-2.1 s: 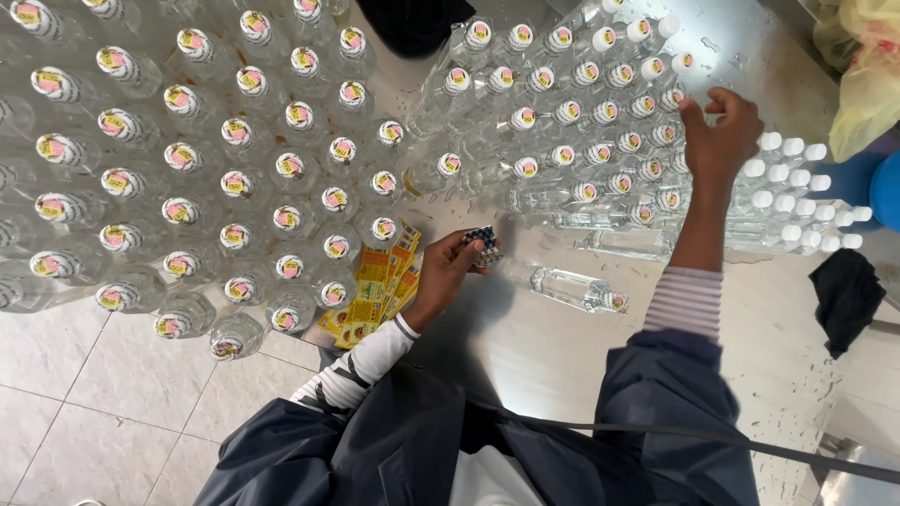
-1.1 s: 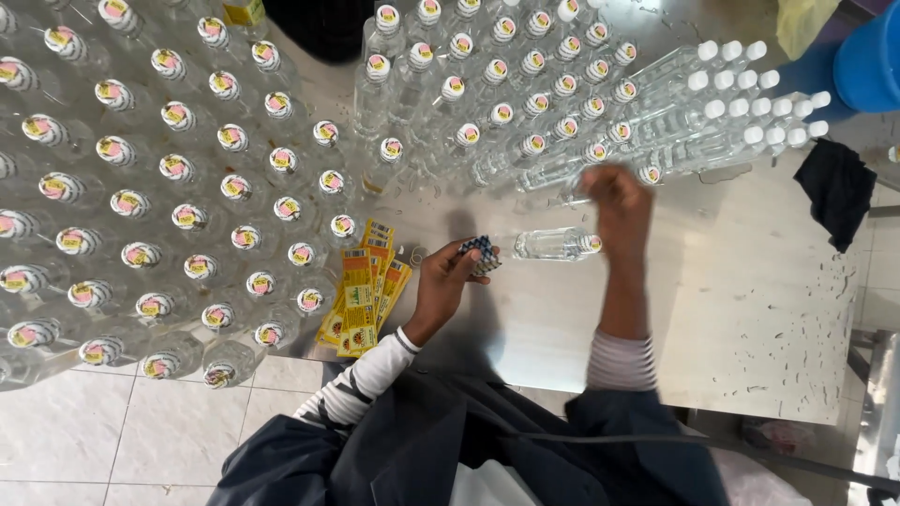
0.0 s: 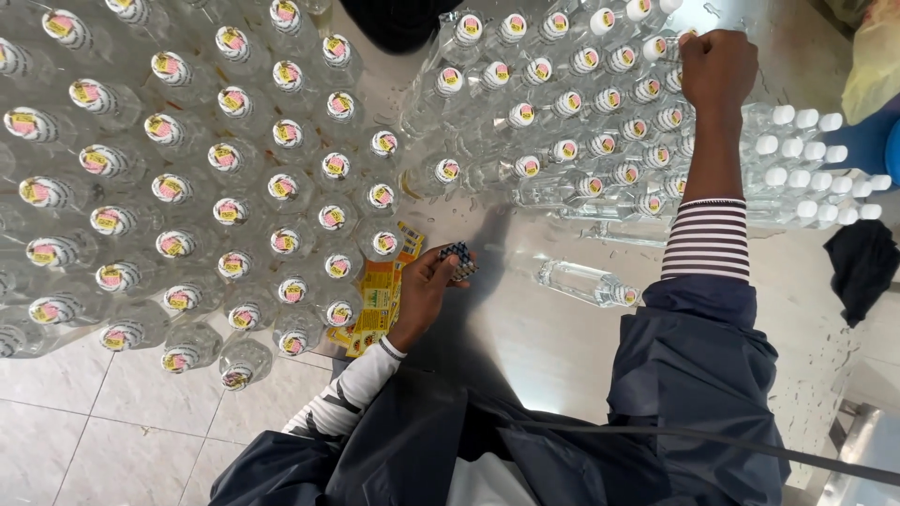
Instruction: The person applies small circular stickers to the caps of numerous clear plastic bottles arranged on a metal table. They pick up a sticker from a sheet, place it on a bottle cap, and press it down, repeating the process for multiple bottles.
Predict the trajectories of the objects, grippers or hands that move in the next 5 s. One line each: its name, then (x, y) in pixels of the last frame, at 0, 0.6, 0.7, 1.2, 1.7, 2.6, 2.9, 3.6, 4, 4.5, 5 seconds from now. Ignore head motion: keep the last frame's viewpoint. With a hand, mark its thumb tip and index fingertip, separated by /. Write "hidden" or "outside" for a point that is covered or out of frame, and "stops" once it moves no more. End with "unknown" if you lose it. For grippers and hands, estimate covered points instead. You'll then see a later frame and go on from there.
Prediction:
stack of striped cap seals: (456, 260) (455, 260) (455, 259) (479, 248) (508, 262) (468, 247) (465, 244) (469, 247) (466, 247) (473, 248) (504, 246)
striped cap seal: (675, 45) (653, 47) stops
striped cap seal: hidden hidden hidden hidden hidden (702, 31) (712, 37) (688, 39) (687, 41) stops
left hand: (455, 256)/(465, 251) (455, 255)/(462, 248) (454, 254)/(462, 247) (476, 243)/(484, 232) (501, 260)/(508, 244) (464, 245)/(472, 239) (459, 242)/(467, 236) (467, 246)/(474, 240) (463, 245)/(470, 238) (469, 246)/(475, 240) (494, 247)/(503, 234)
right hand: (689, 37)/(702, 73) (661, 33)/(666, 52) (649, 36)/(661, 54) (632, 80)/(648, 74) (521, 255)/(527, 251) (716, 13)/(716, 48) (732, 17)/(736, 59) (686, 37)/(701, 61) (671, 44)/(702, 31) (662, 53)/(692, 33) (560, 216)/(565, 204)

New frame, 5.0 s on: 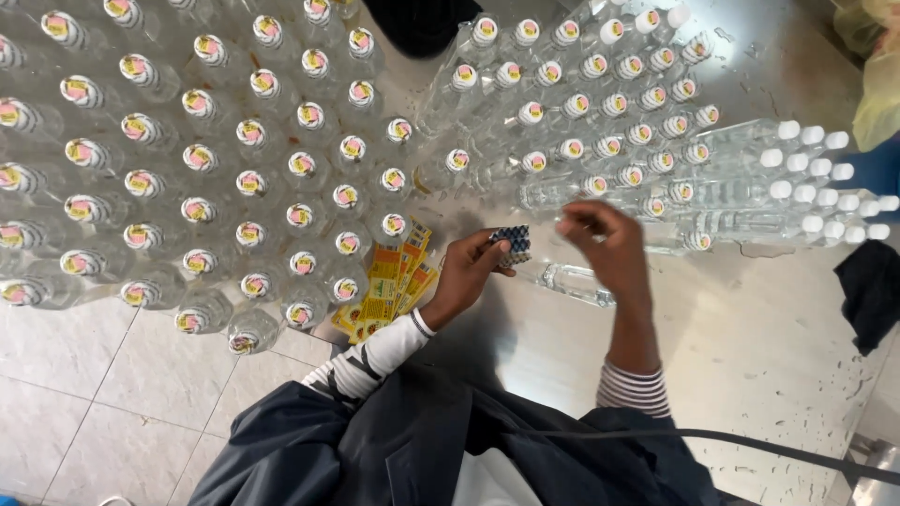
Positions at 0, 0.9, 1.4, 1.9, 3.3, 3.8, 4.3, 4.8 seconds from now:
stack of striped cap seals: (512, 243) (487, 252) (508, 249) (508, 250) (454, 235) (469, 224) (480, 220) (522, 250)
left hand: (502, 244)/(511, 232) (483, 250)/(489, 247) (500, 247)/(508, 233) (502, 250)/(508, 235) (448, 239)/(454, 233) (461, 227)/(462, 215) (470, 225)/(472, 214) (515, 248)/(523, 232)
right hand: (567, 215)/(572, 203) (674, 66)/(708, 39) (512, 256)/(522, 231) (528, 244)/(525, 245) (621, 11)/outside unknown

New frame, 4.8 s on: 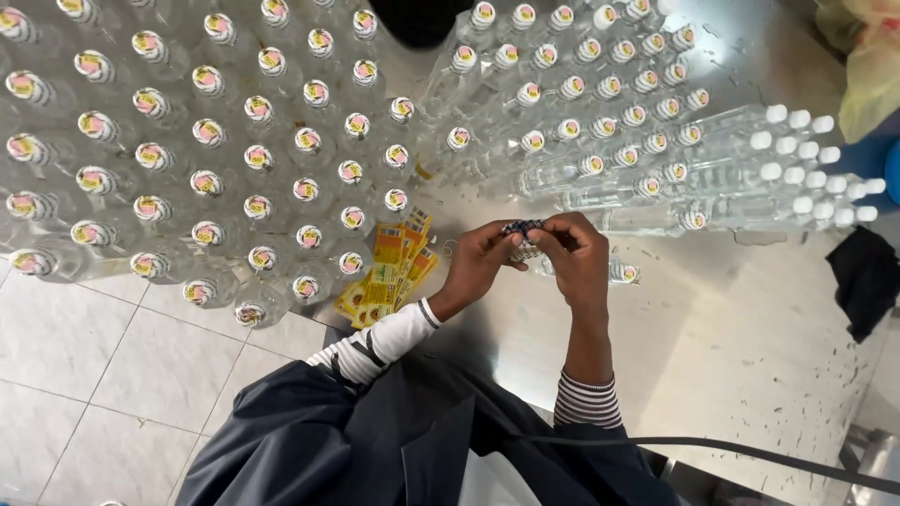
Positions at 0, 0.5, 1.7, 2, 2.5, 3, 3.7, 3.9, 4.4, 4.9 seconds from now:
stack of striped cap seals: (525, 238) (515, 220) (484, 226) (483, 224) (500, 213) (501, 214) (481, 221) (481, 223) (481, 225) (504, 206)
striped cap seal: hidden hidden hidden hidden hidden (543, 175) outside outside outside (650, 12)
left hand: (517, 236)/(525, 221) (506, 217)/(514, 201) (477, 223)/(484, 217) (475, 222)/(483, 216) (493, 211)/(499, 198) (492, 212)/(498, 197) (475, 218)/(482, 213) (475, 220)/(482, 213) (475, 223)/(481, 216) (493, 204)/(503, 191)
right hand: (531, 231)/(543, 229) (538, 203)/(534, 206) (617, 15)/(630, 40) (599, 34)/(625, 39) (532, 181)/(538, 168) (560, 169)/(561, 176) outside/(661, 5) outside/(658, 4) outside/(631, 6) (522, 188)/(530, 176)

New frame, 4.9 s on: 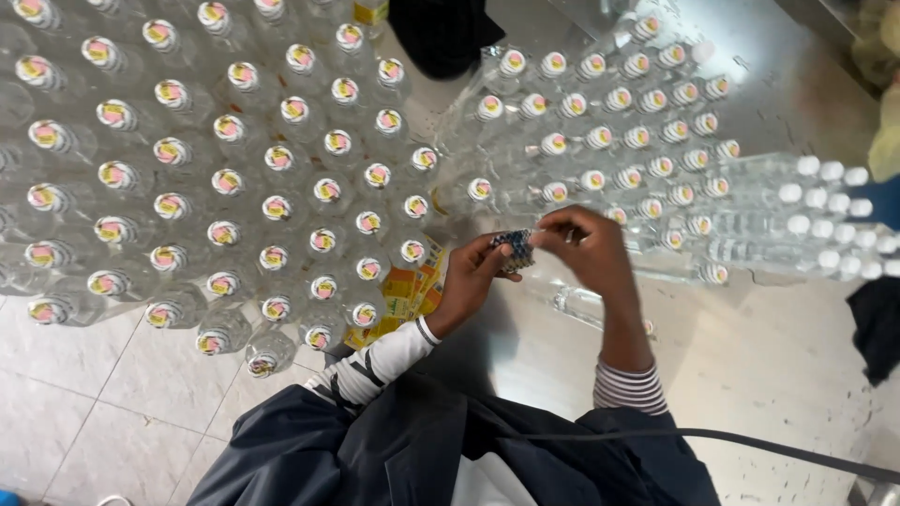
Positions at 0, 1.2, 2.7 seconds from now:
stack of striped cap seals: (515, 249) (492, 263) (505, 377)
left hand: (504, 246)/(514, 232) (491, 259)/(500, 253) (503, 364)/(519, 349)
right hand: (535, 234)/(543, 221) (739, 46)/(730, 74) (516, 379)/(506, 368)

